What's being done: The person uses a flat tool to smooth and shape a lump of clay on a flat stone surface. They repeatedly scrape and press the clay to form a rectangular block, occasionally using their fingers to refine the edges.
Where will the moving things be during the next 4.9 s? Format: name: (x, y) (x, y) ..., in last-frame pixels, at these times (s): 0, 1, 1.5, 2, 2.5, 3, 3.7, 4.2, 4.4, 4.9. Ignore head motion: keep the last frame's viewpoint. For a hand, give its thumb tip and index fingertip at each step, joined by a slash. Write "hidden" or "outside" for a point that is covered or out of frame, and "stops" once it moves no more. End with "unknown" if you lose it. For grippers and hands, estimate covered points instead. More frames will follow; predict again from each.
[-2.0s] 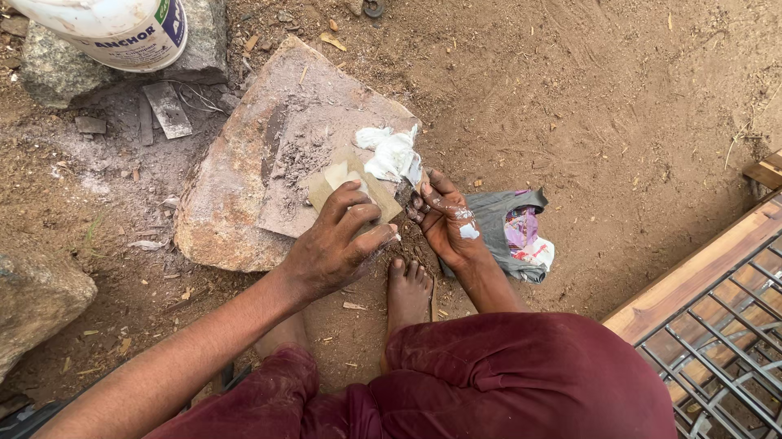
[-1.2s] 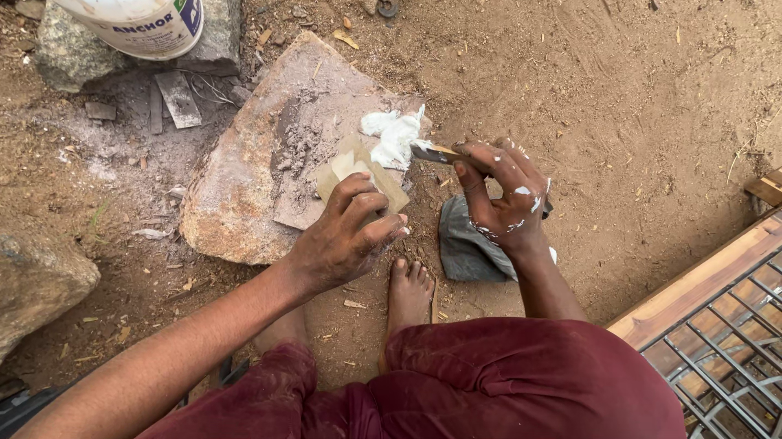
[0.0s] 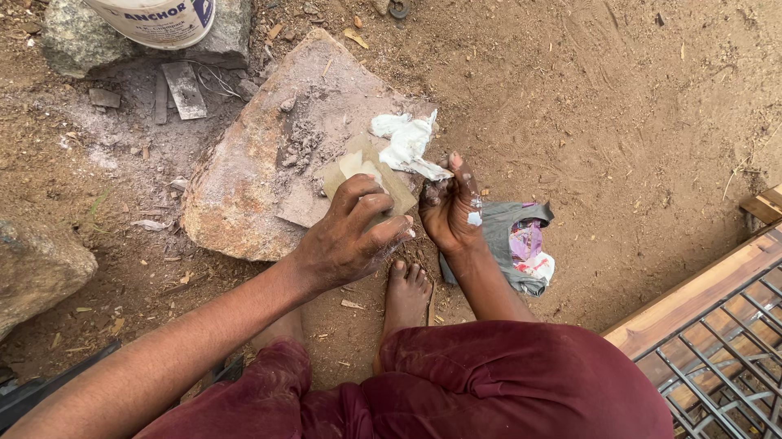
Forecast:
small wooden spatula with white-coated tip: (445, 176) (440, 200) (426, 203) (465, 99) (372, 20) (204, 67) (166, 87) stops
flat rectangular gray and tan scraper: (364, 179) (361, 200) (358, 192) (362, 195) (347, 186) (363, 161) (368, 146) (421, 110) (444, 98) (453, 117)
thin square putty-covered mixing board: (353, 168) (346, 174) (345, 167) (340, 171) (315, 159) (320, 151) (320, 151) (320, 151) (320, 151) (340, 156)
left hand: (403, 238)/(404, 224) (368, 240)/(403, 237) (359, 232)/(403, 240) (357, 236)/(400, 241) (351, 228)/(386, 225) (382, 204)/(402, 186) (279, 45)/(283, 42) (358, 177)/(357, 126) (359, 176)/(354, 124) (339, 142)/(337, 96)
right hand: (458, 159)/(452, 165) (454, 199)/(452, 191) (441, 205)/(440, 197) (497, 109)/(495, 98) (386, 11)/outside (278, 43)/(264, 3) (375, 144)/(368, 135) (442, 110)/(450, 92) (470, 100)/(472, 90) (465, 132)/(471, 101)

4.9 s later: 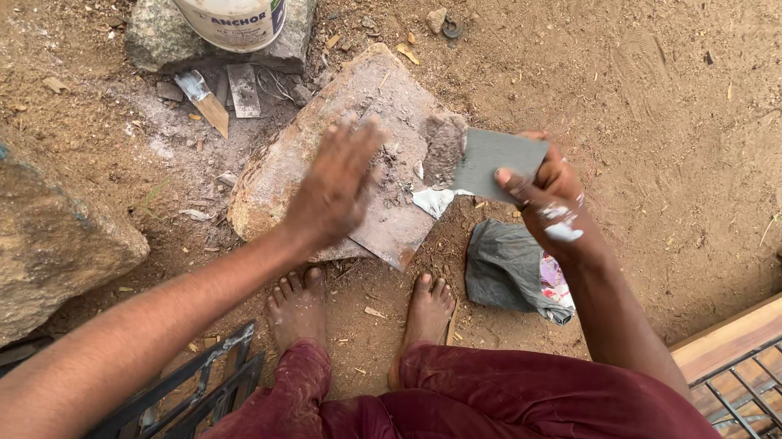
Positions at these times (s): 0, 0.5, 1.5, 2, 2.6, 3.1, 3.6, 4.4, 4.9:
flat rectangular gray and tan scraper: (489, 162) (394, 228) (484, 226) (509, 213) (505, 193) (482, 206) (442, 183) (416, 184) (446, 167)
thin square putty-covered mixing board: (381, 193) (384, 183) (393, 179) stops
left hand: (376, 175)/(379, 133) (333, 184)/(348, 148) (343, 186)/(354, 149) (347, 188)/(359, 156) (347, 193)/(357, 155) (350, 194)/(360, 154) (349, 192)/(357, 158) (350, 187)/(358, 151) (348, 211)/(356, 152)
right hand: (499, 178)/(506, 149) (420, 264)/(388, 234) (493, 227)/(493, 213) (515, 206)/(525, 195) (510, 187)/(520, 176) (482, 201)/(493, 195) (452, 179)/(464, 164) (437, 207)/(414, 169) (460, 190)/(443, 161)

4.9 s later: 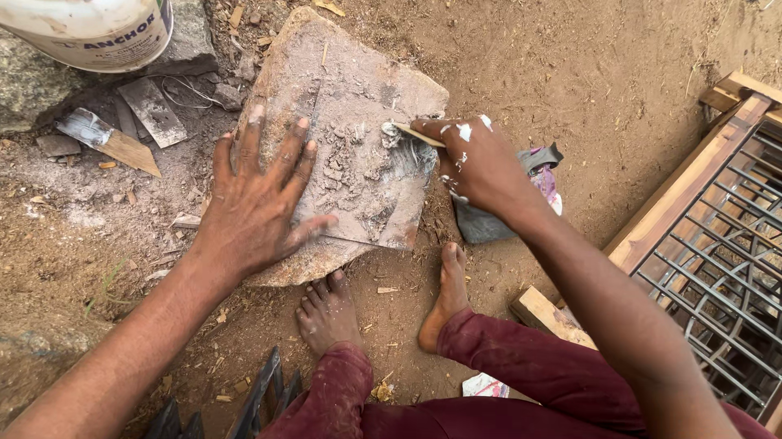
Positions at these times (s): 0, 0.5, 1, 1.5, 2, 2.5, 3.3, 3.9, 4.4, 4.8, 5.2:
flat rectangular gray and tan scraper: (418, 134) (399, 198) (415, 209) (436, 166) (396, 171) (411, 215) (483, 133) (533, 141) (481, 156) (388, 171) (465, 212)
left hand: (331, 221)/(311, 148) (328, 236)/(308, 145) (332, 226)/(314, 140) (331, 236)/(314, 146) (335, 236)/(317, 148) (336, 239)/(318, 149) (337, 241)/(319, 154) (341, 243)/(328, 152) (338, 244)/(326, 150) (355, 241)/(329, 149) (345, 251)/(325, 158)
right hand: (442, 155)/(412, 128) (432, 203)/(400, 174) (439, 215)/(414, 181) (450, 194)/(429, 159) (409, 198)/(393, 165) (425, 244)/(401, 206) (483, 146)/(473, 129) (529, 145)/(528, 139) (476, 156)/(482, 169) (396, 191)/(386, 159) (460, 202)/(471, 199)

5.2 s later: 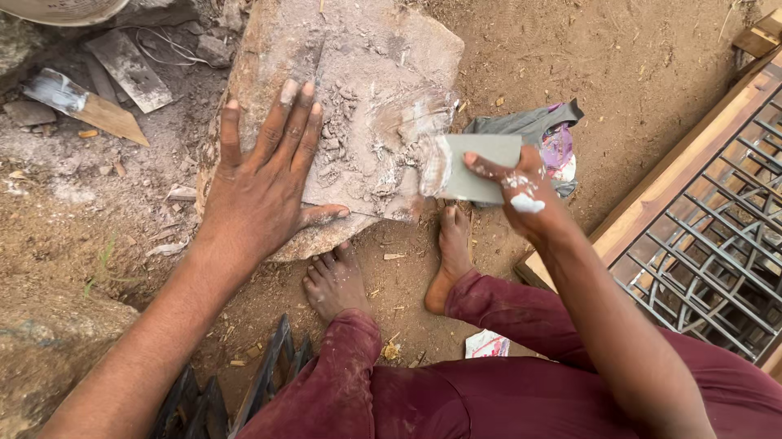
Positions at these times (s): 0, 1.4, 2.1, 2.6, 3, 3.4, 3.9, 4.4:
flat rectangular gray and tan scraper: (472, 168) (397, 140) (415, 88) (448, 117) (401, 185) (391, 198) (393, 167) (436, 127)
left hand: (344, 209)/(319, 106) (338, 203)/(310, 109) (339, 204)/(318, 112) (342, 201)/(312, 116) (337, 203)/(315, 110) (329, 206)/(308, 116) (335, 190)/(316, 99) (334, 194)/(315, 103)
right hand: (466, 158)/(478, 155) (416, 176)/(391, 122) (434, 115)/(411, 84) (458, 134)/(436, 117) (437, 199)/(389, 159) (407, 233)/(372, 184) (412, 189)/(379, 143) (455, 138)/(432, 107)

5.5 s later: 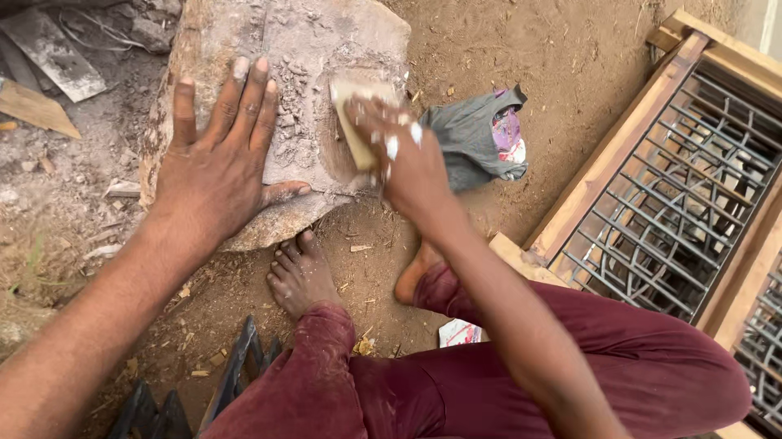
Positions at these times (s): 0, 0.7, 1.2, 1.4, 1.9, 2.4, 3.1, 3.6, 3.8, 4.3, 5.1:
flat rectangular gray and tan scraper: (359, 123) (392, 205) (369, 160) (373, 197) (343, 203) (368, 223) (377, 186) (354, 221) (401, 133) (392, 217) (356, 142)
left hand: (309, 185)/(272, 85) (285, 177)/(270, 96) (306, 195)/(277, 102) (304, 186)/(274, 95) (299, 203)/(270, 101) (301, 208)/(279, 119) (306, 187)/(281, 82) (309, 202)/(279, 101) (307, 196)/(283, 102) (293, 180)/(283, 111) (314, 196)/(287, 95)
right hand: (375, 138)/(351, 106) (419, 228)/(390, 192) (397, 181)/(370, 146) (403, 204)/(363, 168) (366, 207)/(337, 178) (380, 257)/(356, 209) (386, 194)/(358, 164) (361, 221)/(326, 187) (419, 148)/(398, 123) (416, 232)/(382, 206) (391, 158)/(358, 125)

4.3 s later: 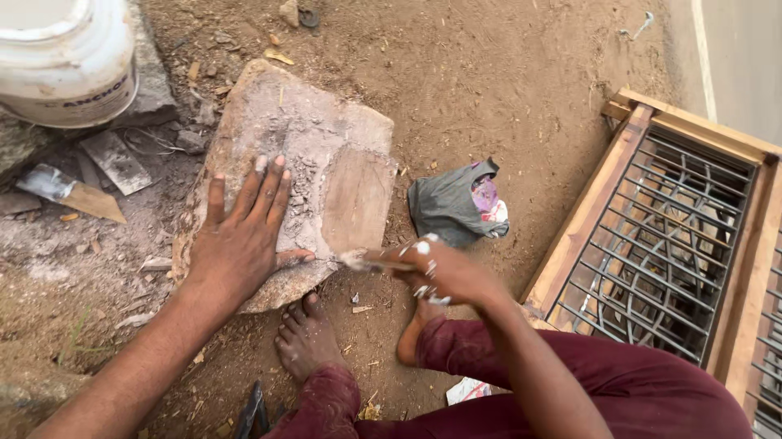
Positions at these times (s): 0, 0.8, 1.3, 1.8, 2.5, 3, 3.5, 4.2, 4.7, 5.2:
flat rectangular gray and tan scraper: (379, 262) (344, 200) (358, 162) (385, 170) (350, 190) (353, 186) (366, 162) (391, 169) (393, 184) (441, 241)
left hand: (290, 236)/(280, 179) (308, 249)/(283, 167) (315, 246)/(284, 168) (303, 256)/(273, 180) (305, 242)/(272, 161) (305, 253)/(279, 176) (303, 250)/(281, 172) (306, 246)/(284, 165) (304, 256)/(283, 177) (312, 258)/(288, 174)
right hand: (401, 274)/(369, 254) (375, 211)/(345, 186) (383, 166)/(354, 148) (398, 179)/(382, 161) (368, 223)/(359, 185) (381, 206)/(365, 192) (391, 173)/(352, 145) (409, 181)/(390, 162) (411, 206)/(390, 166) (447, 256)/(432, 249)

